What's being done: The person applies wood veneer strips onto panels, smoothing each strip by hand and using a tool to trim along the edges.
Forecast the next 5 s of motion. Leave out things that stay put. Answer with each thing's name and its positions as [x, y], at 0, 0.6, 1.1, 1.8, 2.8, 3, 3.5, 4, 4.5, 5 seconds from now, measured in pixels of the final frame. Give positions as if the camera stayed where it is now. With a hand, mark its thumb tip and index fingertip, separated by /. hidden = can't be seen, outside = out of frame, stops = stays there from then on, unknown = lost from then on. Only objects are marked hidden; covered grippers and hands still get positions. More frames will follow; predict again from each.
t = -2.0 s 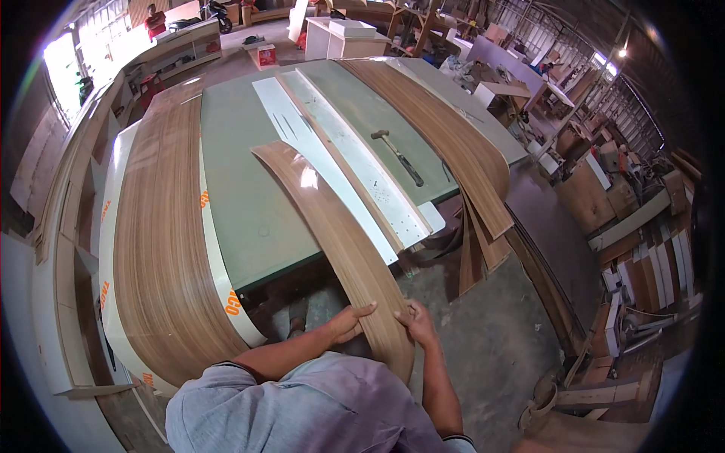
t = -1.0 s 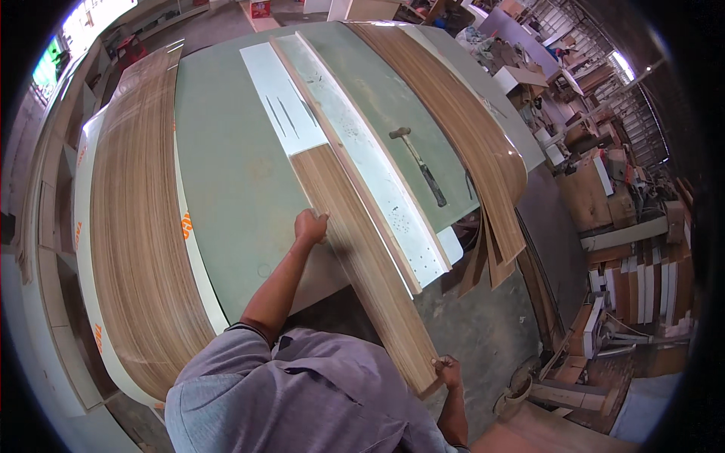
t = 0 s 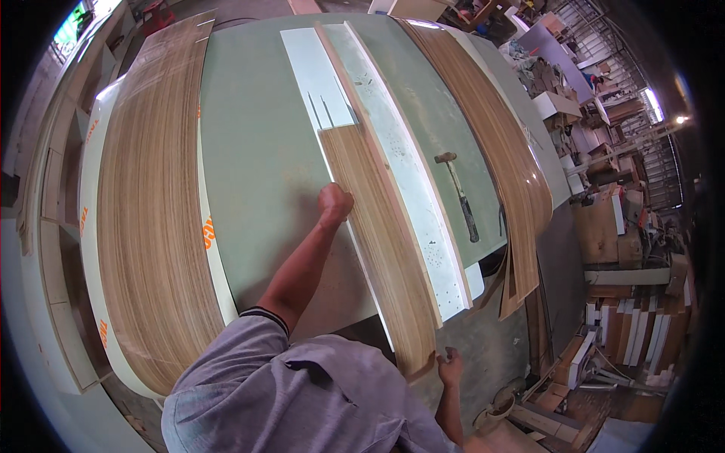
long wood-grain veneer strip: [379, 232] [372, 207] [363, 196] [351, 174] [359, 173] [353, 167] [349, 157] [355, 165] [354, 163] [347, 147]
left hand: [350, 189]/[341, 195] [340, 166]/[331, 169] [336, 150]/[325, 157] [365, 257]/[354, 264] [336, 176]/[331, 183] [328, 171]/[322, 182] [367, 249]/[360, 252] [350, 196]/[341, 203] [337, 199]/[329, 206] [361, 233]/[355, 236]
right hand: [436, 351]/[442, 350] [372, 271]/[382, 253] [357, 247]/[370, 229] [341, 197]/[347, 193] [363, 261]/[375, 245] [354, 243]/[361, 231] [337, 188]/[343, 187] [365, 247]/[375, 235] [348, 223]/[357, 212] [333, 175]/[344, 167]

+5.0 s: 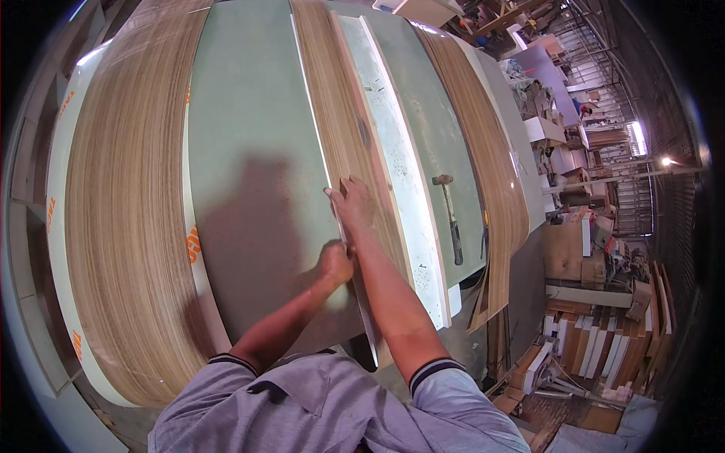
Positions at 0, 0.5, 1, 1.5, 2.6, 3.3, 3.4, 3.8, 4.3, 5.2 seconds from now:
long wood-grain veneer strip: [350, 159] [357, 180] [356, 174] [356, 169] [365, 189] [351, 172] [351, 162] [344, 145] [337, 121] [321, 87]
left hand: [353, 249]/[346, 251] [333, 169]/[325, 180] [351, 265]/[342, 268] [350, 231]/[340, 233] [339, 160]/[328, 164] [350, 223]/[338, 224] [349, 215]/[337, 218] [343, 184]/[332, 187] [341, 183]/[331, 184] [327, 131]/[314, 135]
right hand: [334, 188]/[345, 179] [355, 278]/[368, 264] [340, 213]/[349, 202] [345, 194]/[353, 190] [381, 325]/[383, 332] [376, 314]/[372, 310] [376, 309]/[371, 304] [366, 279]/[363, 271] [352, 223]/[349, 214] [361, 315]/[352, 310]

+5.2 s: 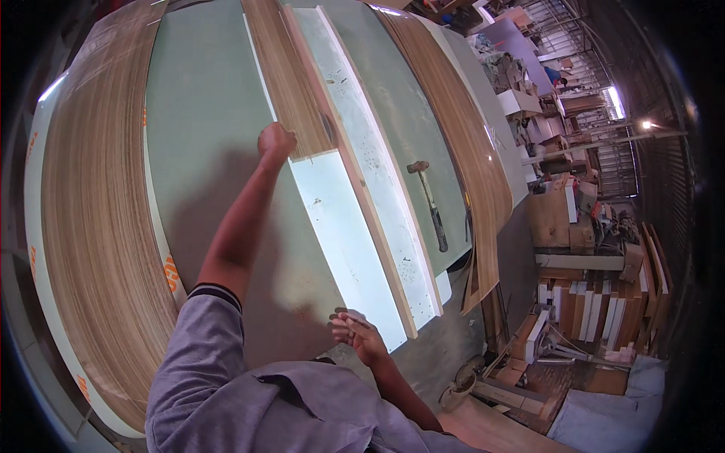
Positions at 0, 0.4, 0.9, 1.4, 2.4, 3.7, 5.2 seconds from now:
long wood-grain veneer strip: [285, 85] [288, 81] [304, 215] [354, 288] [371, 343] [368, 306] [346, 231]
left hand: [296, 131]/[283, 136] [291, 135]/[277, 141] [350, 351]/[343, 349] [348, 303]/[354, 295] [365, 366]/[380, 353] [345, 264]/[340, 264] [318, 192]/[311, 199]
right hand: [352, 317]/[342, 313] [364, 327]/[355, 321] [370, 319]/[370, 305] [410, 405]/[412, 397] [421, 399]/[417, 386] [411, 387]/[414, 393] [357, 304]/[368, 287]

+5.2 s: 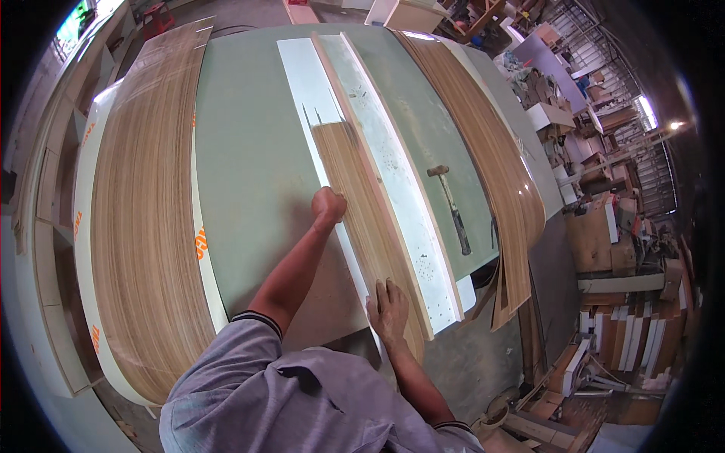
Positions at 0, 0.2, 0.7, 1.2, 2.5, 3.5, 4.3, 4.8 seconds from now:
long wood-grain veneer strip: [365, 226] [367, 216] [350, 185] [354, 183] [351, 174] [347, 164] [355, 182] [349, 171]
left hand: [342, 192]/[335, 199] [339, 182]/[332, 189] [351, 248]/[353, 261] [351, 224]/[346, 230] [349, 226]/[345, 229] [362, 252]/[356, 259] [333, 174]/[330, 181] [357, 264]/[353, 267]
right hand: [371, 297]/[382, 280] [365, 284]/[370, 269] [344, 219]/[350, 206] [364, 244]/[375, 229] [360, 246]/[373, 230] [337, 198]/[345, 188] [367, 285]/[375, 271] [344, 215]/[349, 205]

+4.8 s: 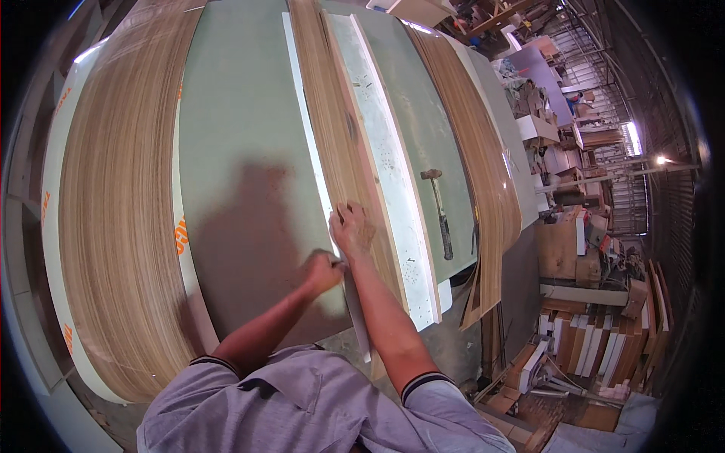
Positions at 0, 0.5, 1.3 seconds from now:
left hand: [341, 261]/[336, 263] [341, 229]/[337, 231] [333, 247]/[328, 235]
right hand: [334, 211]/[340, 200] [350, 228]/[361, 217] [334, 216]/[342, 205]

